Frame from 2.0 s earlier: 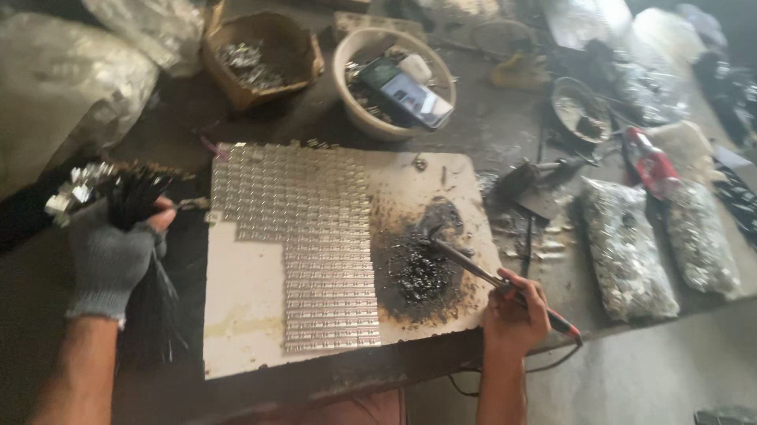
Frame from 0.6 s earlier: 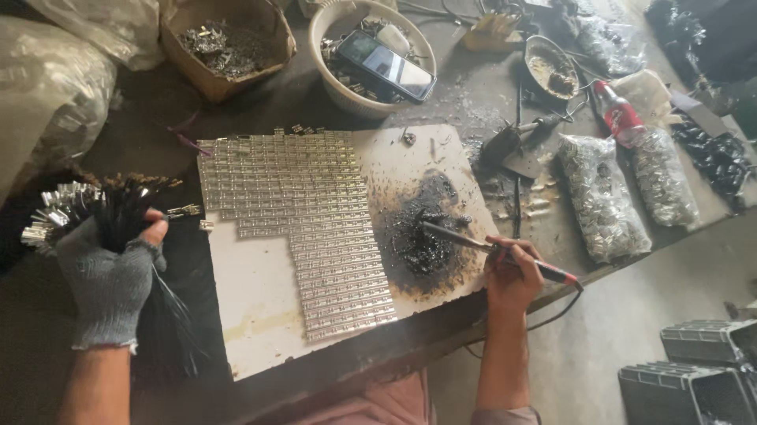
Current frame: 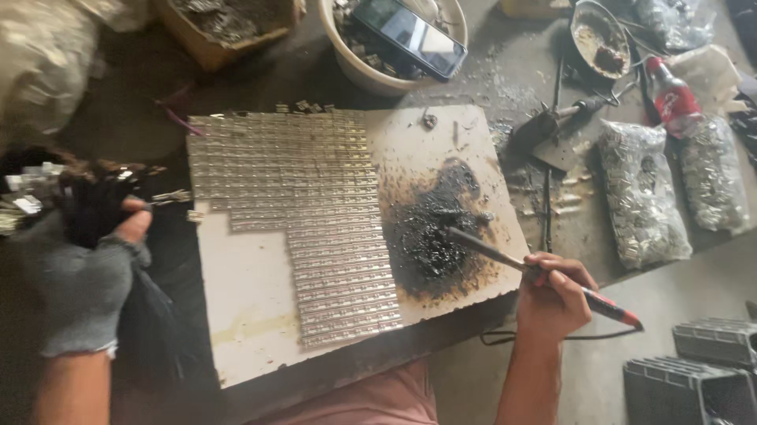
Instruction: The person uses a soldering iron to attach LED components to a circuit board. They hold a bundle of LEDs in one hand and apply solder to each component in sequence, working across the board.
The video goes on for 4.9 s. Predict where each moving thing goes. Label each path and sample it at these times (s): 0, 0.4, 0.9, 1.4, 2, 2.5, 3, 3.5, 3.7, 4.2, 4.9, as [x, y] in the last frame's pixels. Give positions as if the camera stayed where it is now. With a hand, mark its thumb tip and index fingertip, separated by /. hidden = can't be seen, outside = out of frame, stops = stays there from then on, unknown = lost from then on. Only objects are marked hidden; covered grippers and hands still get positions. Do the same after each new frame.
red and black soldering iron: [542, 275] [552, 292] [544, 285] [430, 208] [366, 183] [355, 185] [335, 189] [554, 189] [577, 257] [549, 268] [539, 271]
bundle of black wires with metal clips: [89, 230] [88, 237] [29, 233] [139, 223] [148, 225] [155, 223] [163, 224] [149, 219] [133, 224] [92, 232] [92, 234]
left hand: [144, 209]/[140, 207] [137, 218]/[133, 215] [62, 203]/[60, 199] [195, 211]/[197, 204] [203, 199]/[201, 216] [203, 200]/[200, 214] [205, 209]/[200, 222] [194, 202]/[195, 204] [181, 209]/[179, 209] [118, 212]/[124, 218] [126, 215]/[124, 204]
right hand: [563, 282]/[548, 268] [547, 287]/[538, 273] [537, 275]/[530, 267] [426, 210]/[419, 200] [357, 199]/[345, 184] [350, 202]/[334, 181] [308, 193]/[305, 188] [586, 204]/[569, 199] [589, 262]/[580, 257] [546, 263]/[532, 254] [525, 257]/[519, 252]

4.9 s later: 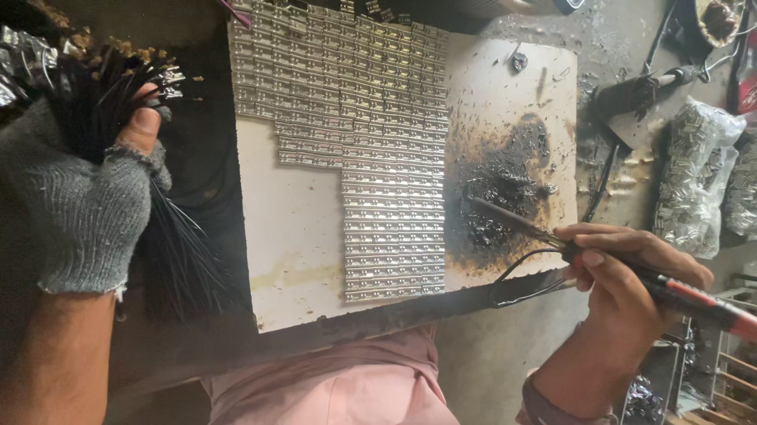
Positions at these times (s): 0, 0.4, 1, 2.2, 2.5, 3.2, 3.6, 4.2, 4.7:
red and black soldering iron: [609, 266] [589, 283] [567, 214] [475, 154] [636, 232] [607, 264] [540, 203] [466, 160] [452, 141]
bundle of black wires with metal clips: [101, 136] [103, 134] [165, 138] [196, 156] [181, 155] [130, 140] [178, 139] [198, 145] [189, 144]
left hand: [142, 118]/[139, 102] [161, 109]/[152, 100] [244, 124]/[234, 133] [266, 155]/[254, 149] [255, 151]/[243, 154] [197, 130]/[185, 128] [252, 131]/[246, 131] [253, 147]/[245, 151] [251, 139]/[243, 133]
right hand: [598, 248]/[590, 240] [559, 260]/[556, 249] [568, 216]/[572, 211] [443, 157]/[437, 153] [678, 237]/[654, 218] [601, 257]/[588, 244] [563, 206]/[546, 205] [443, 144]/[435, 140] [415, 144]/[394, 128]

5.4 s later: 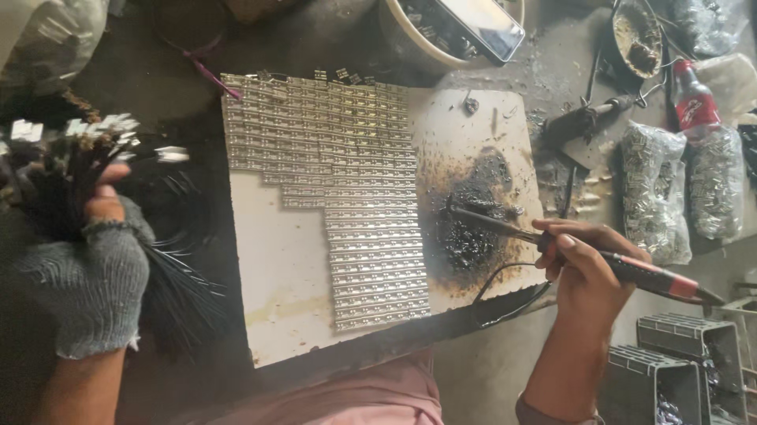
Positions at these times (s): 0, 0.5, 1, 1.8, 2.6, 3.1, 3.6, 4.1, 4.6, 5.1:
red and black soldering iron: [580, 251] [575, 246] [540, 214] [429, 168] [594, 213] [614, 268] [600, 254] [586, 255] [589, 249] [606, 249]
bundle of black wires with metal clips: [77, 213] [122, 209] [165, 189] [200, 192] [179, 191] [159, 186] [154, 181] [88, 200] [83, 230] [118, 220]
left hand: [114, 179]/[112, 166] [163, 182]/[161, 177] [226, 170]/[223, 170] [257, 171]/[247, 184] [232, 176]/[230, 165] [213, 181]/[204, 171] [204, 179]/[196, 175] [173, 180]/[168, 176] [150, 181]/[148, 183] [143, 210]/[151, 216]
right hand: [572, 244]/[558, 235] [556, 237]/[549, 227] [563, 217]/[549, 203] [409, 156]/[401, 151] [627, 213]/[602, 203] [612, 250]/[599, 247] [591, 244]/[581, 231] [576, 246]/[564, 237] [576, 241]/[565, 231] [598, 241]/[587, 227]

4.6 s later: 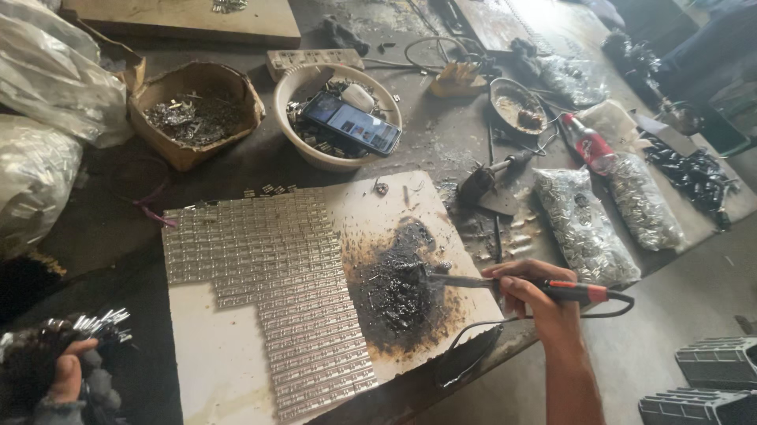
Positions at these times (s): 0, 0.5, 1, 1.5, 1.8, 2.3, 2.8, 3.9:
red and black soldering iron: [523, 286] [532, 282] [542, 284] [408, 280] [360, 267] [318, 275] [524, 261] [530, 285]
bundle of black wires with metal clips: [41, 372] [75, 355] [82, 377] [136, 339] [149, 337] [154, 335] [135, 339] [113, 325]
left hand: [108, 313]/[108, 315] [99, 340]/[109, 345] [135, 346]/[134, 340] [191, 315]/[187, 315] [196, 316]/[191, 307] [198, 323]/[194, 315] [188, 317]/[185, 319] [161, 309]/[165, 307]
right hand: [509, 281]/[498, 274] [522, 277]/[511, 266] [535, 283]/[526, 280] [402, 278]/[395, 272] [349, 260]/[343, 260] [299, 280]/[292, 274] [540, 276]/[532, 267] [545, 292]/[542, 292]

